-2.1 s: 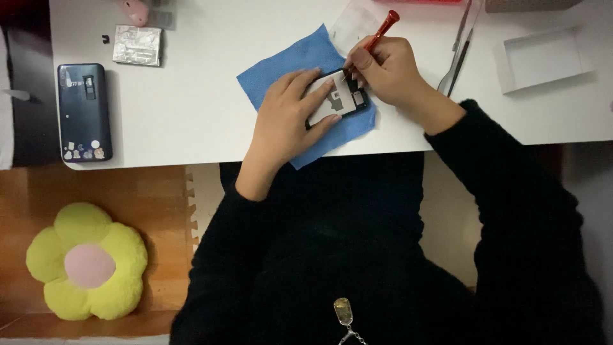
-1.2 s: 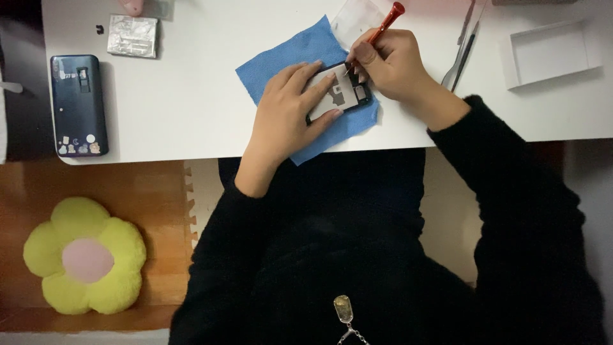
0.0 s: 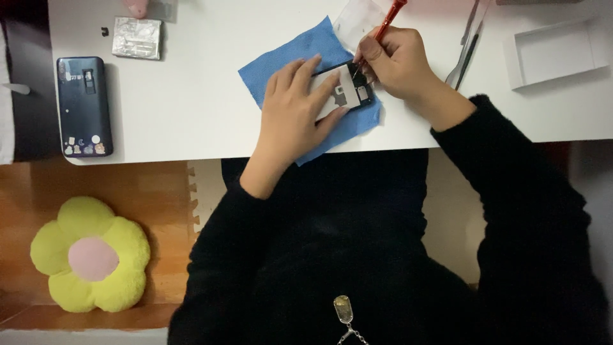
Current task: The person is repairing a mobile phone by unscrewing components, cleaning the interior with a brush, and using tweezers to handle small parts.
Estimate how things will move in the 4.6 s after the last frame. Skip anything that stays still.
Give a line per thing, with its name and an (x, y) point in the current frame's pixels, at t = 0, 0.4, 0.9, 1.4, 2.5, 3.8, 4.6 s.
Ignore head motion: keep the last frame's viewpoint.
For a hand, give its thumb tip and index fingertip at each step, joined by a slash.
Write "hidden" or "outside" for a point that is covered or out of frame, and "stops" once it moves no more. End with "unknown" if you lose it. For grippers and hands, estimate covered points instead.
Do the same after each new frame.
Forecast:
left hand: (346, 107)/(335, 74) (361, 108)/(353, 70) (348, 100)/(341, 80) (355, 105)/(345, 78) (359, 106)/(353, 76) (345, 91)/(349, 72) (354, 99)/(352, 70)
right hand: (362, 42)/(357, 59) (365, 39)/(359, 60) (362, 43)/(356, 59) (362, 39)/(358, 60) (368, 38)/(362, 56) (371, 31)/(363, 54) (372, 31)/(363, 53)

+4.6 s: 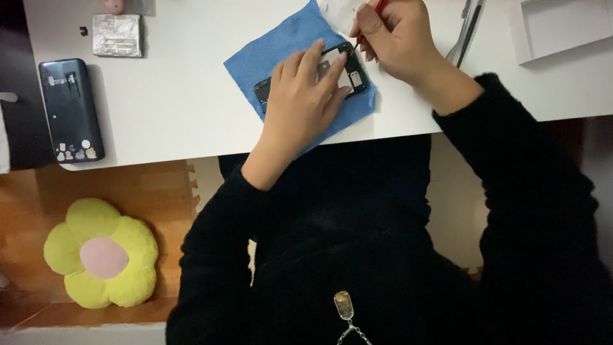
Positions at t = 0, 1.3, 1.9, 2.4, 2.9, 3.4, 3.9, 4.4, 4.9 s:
red precision screwdriver: (375, 11) (374, 18) (372, 21) (371, 24) (370, 25) (367, 26) (362, 29) (359, 33) (358, 36)
right hand: (360, 11)/(353, 36) (363, 14)/(357, 34) (364, 18)/(357, 36) (362, 15)/(357, 35) (362, 17)/(356, 37) (359, 20)/(354, 38) (354, 32)/(348, 43) stops

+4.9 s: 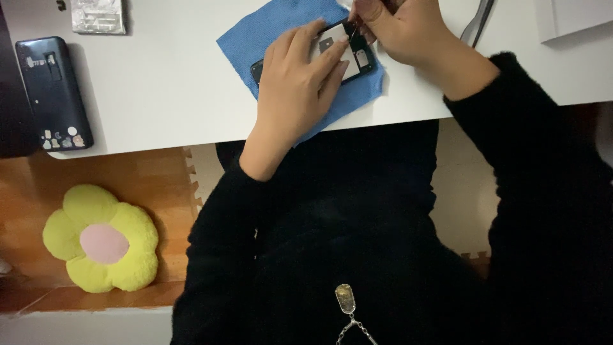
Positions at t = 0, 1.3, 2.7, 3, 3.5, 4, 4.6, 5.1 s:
red precision screwdriver: (365, 8) (364, 8) hidden (371, 8) (372, 1) outside outside outside
left hand: (341, 61)/(341, 41) (342, 61)/(342, 40) (340, 61)/(341, 43) (341, 61)/(341, 40) (370, 20)/outside outside (379, 17)/(375, 15) (373, 11)/(384, 0)

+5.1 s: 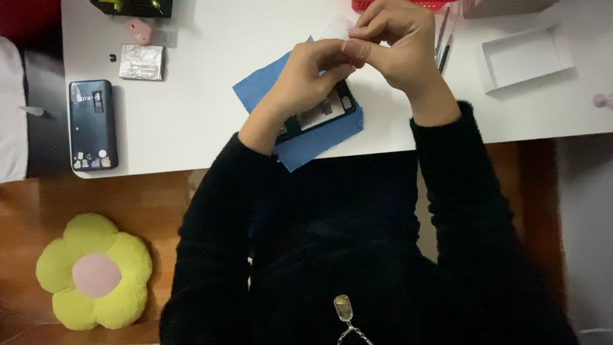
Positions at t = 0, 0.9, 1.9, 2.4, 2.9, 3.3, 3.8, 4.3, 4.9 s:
red precision screwdriver: (351, 56) (350, 57) (351, 57) (348, 58) (348, 56) (349, 55) (350, 51) (393, 5) (368, 12)
left hand: (351, 66)/(359, 60) (360, 67)/(351, 65) (357, 74)/(348, 68) (358, 74)/(345, 69) (360, 73)/(347, 68) (356, 73)/(354, 69) (350, 68)/(349, 72) (339, 49)/(341, 40) (331, 43)/(334, 14)
right hand: (342, 45)/(352, 41) (341, 48)/(349, 42) (341, 49)/(352, 40) (342, 46)/(351, 38) (344, 43)/(349, 37) (345, 41)/(350, 35) (341, 45)/(346, 26) outside (368, 0)/outside

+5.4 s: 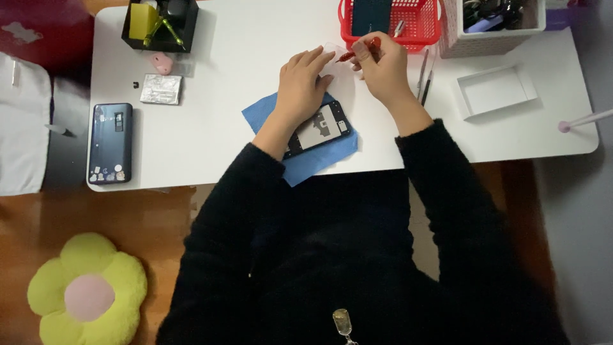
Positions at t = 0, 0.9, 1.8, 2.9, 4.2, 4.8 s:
red precision screwdriver: (356, 52) (360, 50) (357, 53) (370, 48) stops
left hand: (328, 76)/(332, 52) (330, 78)/(329, 59) (330, 79)/(330, 59) (334, 80)/(333, 54) (345, 75)/(340, 76) (344, 75)/(339, 77)
right hand: (355, 43)/(356, 45) (358, 41)/(360, 40) (355, 43)/(358, 42) (379, 31)/(377, 39) (386, 26)/(378, 39) (377, 33)/(372, 44)

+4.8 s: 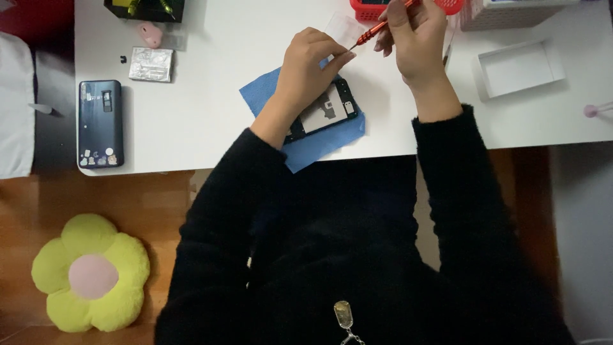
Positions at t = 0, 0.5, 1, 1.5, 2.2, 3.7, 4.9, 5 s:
red precision screwdriver: (383, 25) (391, 37) (373, 63) (372, 63) (366, 66) (356, 68) stops
left hand: (353, 53)/(346, 55) (347, 82)/(334, 51) (329, 123)/(322, 89) (328, 122)/(322, 90) (366, 78)/(348, 79) (358, 81)/(362, 77) (366, 75)/(355, 75) (363, 74)/(359, 75)
right hand: (393, 3)/(386, 16) (405, 13)/(396, 25) (373, 45)/(374, 56) (368, 49)/(370, 58) (355, 62)/(358, 65) (356, 57)/(359, 44) stops

